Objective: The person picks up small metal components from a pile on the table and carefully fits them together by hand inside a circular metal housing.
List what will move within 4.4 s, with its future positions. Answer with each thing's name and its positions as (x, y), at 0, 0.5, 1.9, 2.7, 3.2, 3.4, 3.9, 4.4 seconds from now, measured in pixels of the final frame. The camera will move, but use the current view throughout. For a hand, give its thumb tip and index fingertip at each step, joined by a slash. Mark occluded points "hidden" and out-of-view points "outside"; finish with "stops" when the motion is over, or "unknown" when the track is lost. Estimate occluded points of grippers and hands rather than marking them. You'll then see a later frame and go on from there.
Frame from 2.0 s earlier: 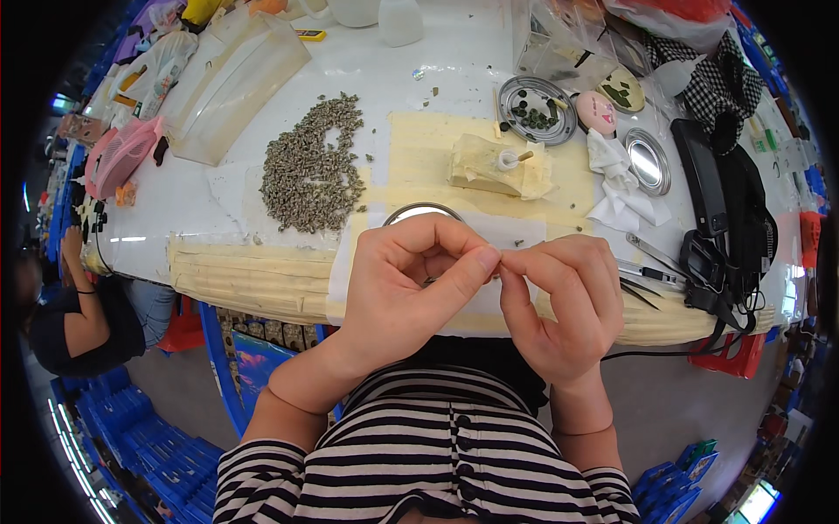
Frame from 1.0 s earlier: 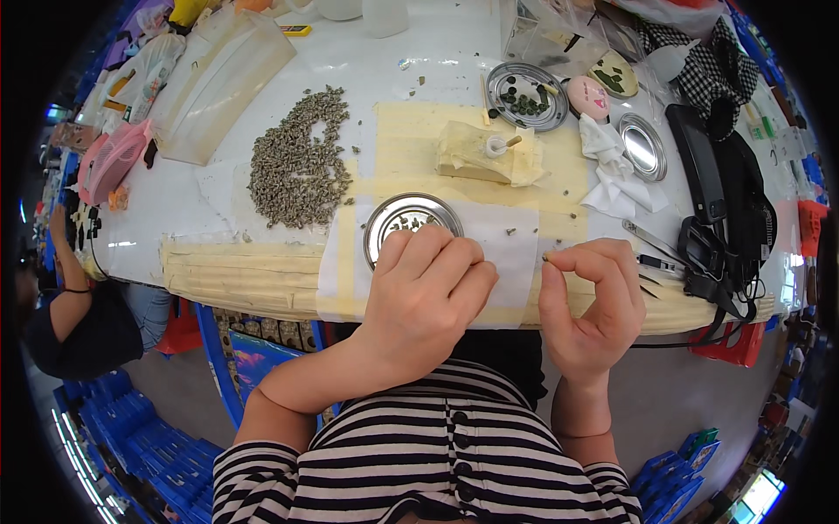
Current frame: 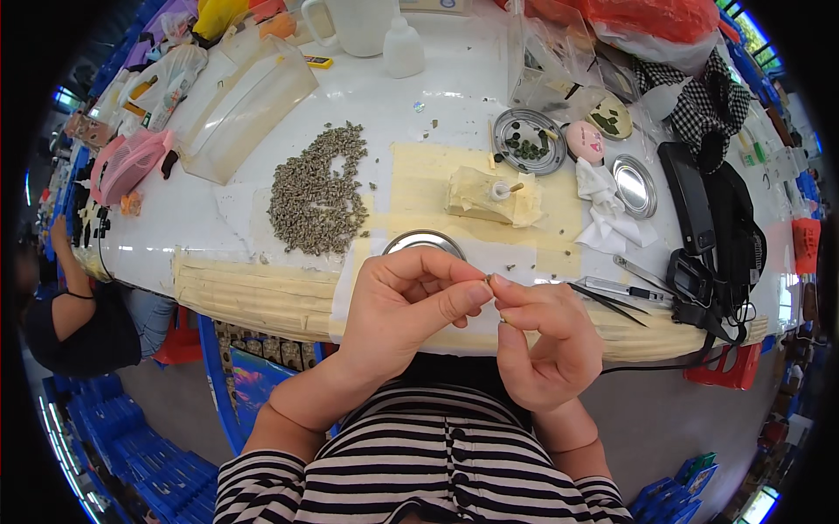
small metal component: (489, 278) (484, 280) (488, 286) (484, 285) (485, 287) (485, 288) (483, 286) (426, 229)
tiny metal insert: (503, 320) (494, 318) (493, 286) hidden hidden hidden hidden hidden
left hand: (475, 291)/(477, 276) (468, 290)/(478, 281) (473, 301)/(479, 286) (468, 297)/(475, 284) (468, 299)/(475, 287) (468, 299)/(474, 288) (465, 299)/(473, 286) (413, 243)/(416, 232)
right hand: (494, 318)/(506, 310) (495, 312)/(504, 306) (495, 291)/(505, 285) (494, 301)/(497, 284) (495, 301)/(496, 286) unknown

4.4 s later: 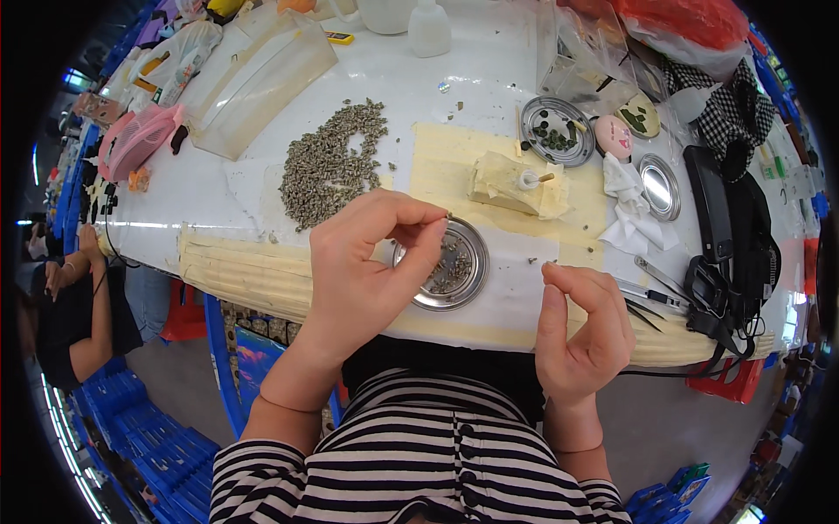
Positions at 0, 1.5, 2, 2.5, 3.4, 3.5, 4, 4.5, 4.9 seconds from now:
small metal component: (448, 215) (437, 194) (435, 203) stops
small metal component: hidden hidden hidden (374, 165) (452, 219) (475, 246) (491, 259) (497, 273) (493, 276)
left hand: (433, 229)/(436, 217) (408, 210)/(430, 189) (402, 217)/(416, 198) (362, 183)/(362, 167) (436, 215)/(441, 220) (450, 236)/(463, 237) (470, 256)/(481, 250) (478, 280)/(487, 266) (479, 292)/(485, 268)
right hand: (545, 285)/(552, 267) (547, 284)/(550, 266) (551, 283)/(553, 266) (552, 282)/(553, 266) (495, 286)/(498, 269) (485, 281)/(486, 264) (484, 275)/(496, 266) (496, 282)/(500, 279) (503, 283)/(498, 278)

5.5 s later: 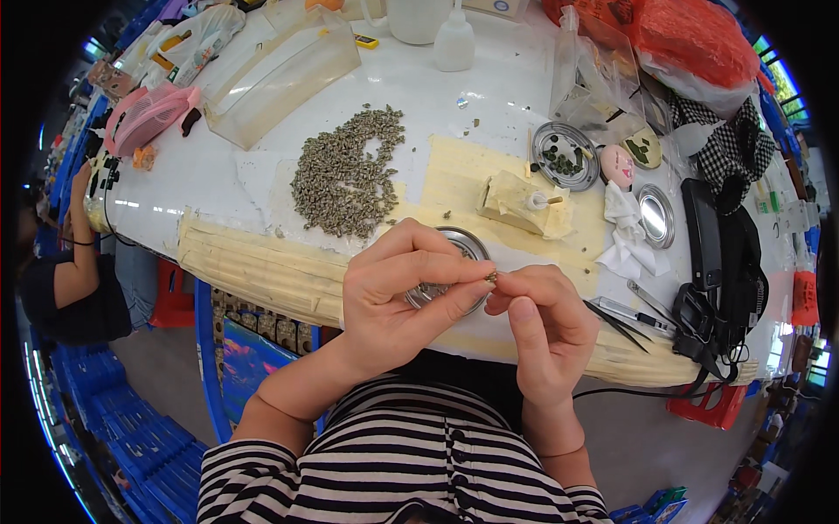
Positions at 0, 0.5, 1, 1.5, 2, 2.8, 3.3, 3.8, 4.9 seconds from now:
small metal component: (493, 278) (492, 279) (499, 293) (499, 300) (501, 295) (488, 270) (479, 250) stops
glue needle with wooden handle: (554, 199) (554, 199) (554, 199) (554, 199) (554, 199) (554, 199) (577, 205) (545, 251) (575, 208)
left hand: (474, 291)/(481, 270) (477, 288)/(489, 268) (485, 302)/(501, 283) (488, 310)/(496, 289) (483, 306)/(497, 284) (471, 282)/(477, 264) (460, 260)/(465, 244) stops
right hand: (505, 302)/(498, 279) (496, 303)/(501, 272) (497, 303)/(503, 280) (502, 308)/(506, 290) (500, 301)/(498, 291) (531, 266)/(533, 256) (572, 217)/(585, 206) (543, 251)/(550, 246) (576, 215)/(589, 212)

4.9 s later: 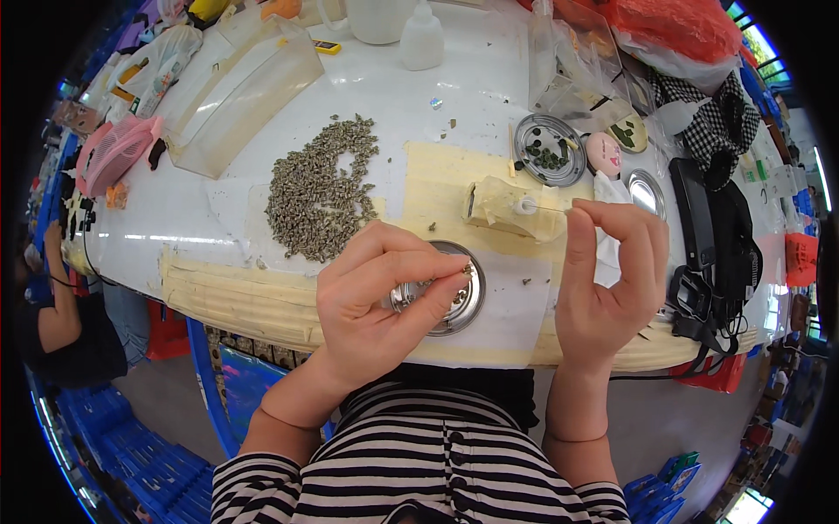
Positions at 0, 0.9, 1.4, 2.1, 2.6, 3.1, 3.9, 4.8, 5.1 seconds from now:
small metal component: (467, 269) (470, 271) (475, 297) (478, 308) (476, 307) (467, 289) (474, 301) (479, 322) (464, 330)
glue needle with wooden handle: (566, 211) (545, 208) stops
left hand: (448, 280)/(451, 263) (447, 280)/(456, 268) (460, 301)/(469, 286) (462, 308)/(476, 296) (458, 306)/(469, 294) (450, 295)/(463, 283) (456, 304)/(470, 293) (459, 320)/(475, 310) (452, 333)/(462, 319)
right hand: (567, 217)/(581, 214) (480, 300)/(482, 273) (472, 308)/(472, 295) (472, 318)/(472, 293) (465, 320)/(468, 293) (469, 313)/(478, 287) (471, 313)/(476, 289) (476, 318)/(478, 311) (467, 327)/(467, 325)

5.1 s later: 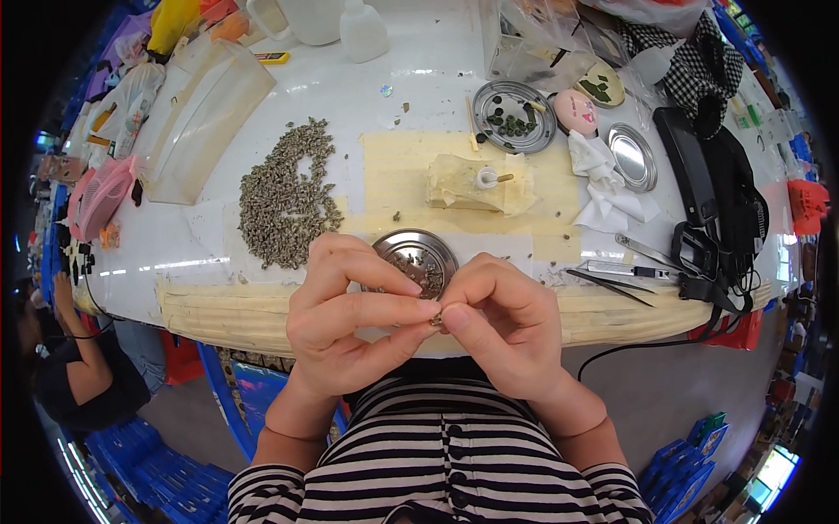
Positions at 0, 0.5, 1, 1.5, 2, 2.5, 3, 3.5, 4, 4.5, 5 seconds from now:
small metal component: (437, 320) (433, 295) (436, 294) (437, 278) (439, 280) (444, 295) (435, 297) (442, 316) (439, 298) (434, 286) (444, 296)
left hand: (428, 323)/(430, 309) (415, 302)/(424, 288) (427, 298)/(427, 282) (428, 288)/(428, 272) (425, 288)/(428, 269) (429, 303)/(436, 286) (427, 305)/(429, 288) (429, 315)/(441, 301) (426, 303)/(432, 290) (425, 294)/(428, 279) (432, 301)/(433, 285)
right hand: (439, 316)/(440, 314) (442, 308)/(442, 291) (445, 311)/(437, 280) (454, 305)/(446, 272) (457, 314)/(450, 280) (446, 308)/(445, 283) (434, 317)/(435, 284) (438, 319)/(446, 300) (437, 314)/(441, 285) (436, 316)/(444, 288) (438, 313)/(449, 289)

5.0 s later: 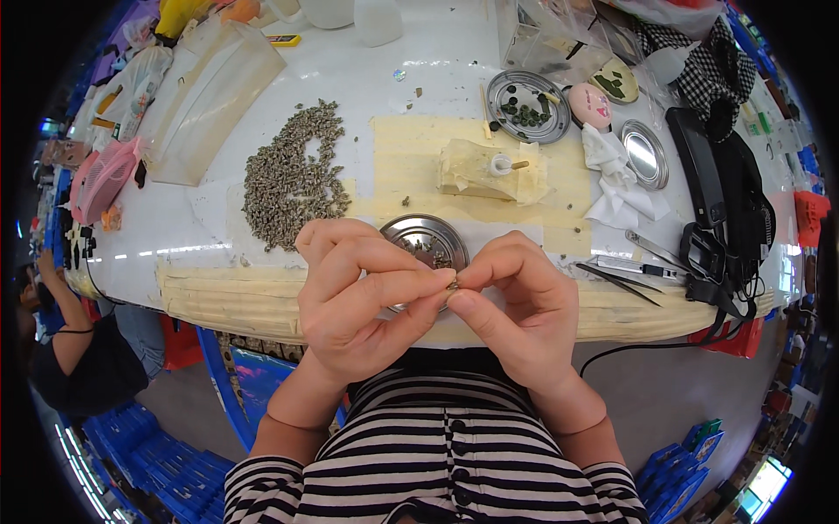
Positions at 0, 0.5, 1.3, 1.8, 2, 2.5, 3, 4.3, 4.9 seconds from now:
small metal component: (452, 284) (449, 271) (450, 270) (449, 277) (450, 277) (451, 269) (462, 278) (470, 279) (469, 269)
left hand: (440, 290)/(442, 273) (436, 282)/(438, 264) (428, 282)/(431, 266) (438, 289)/(438, 268) (438, 289)/(439, 267) (438, 282)/(439, 262) (441, 288)/(449, 268) (451, 289)/(456, 273) (454, 280)/(452, 270)
right hand: (446, 302)/(458, 277) (451, 298)/(457, 266) (457, 293)/(460, 261) (455, 297)/(450, 268) (463, 298)/(453, 272) (463, 304)/(459, 273) (455, 299)/(455, 265) (465, 293)/(467, 262) (474, 295)/(475, 260)

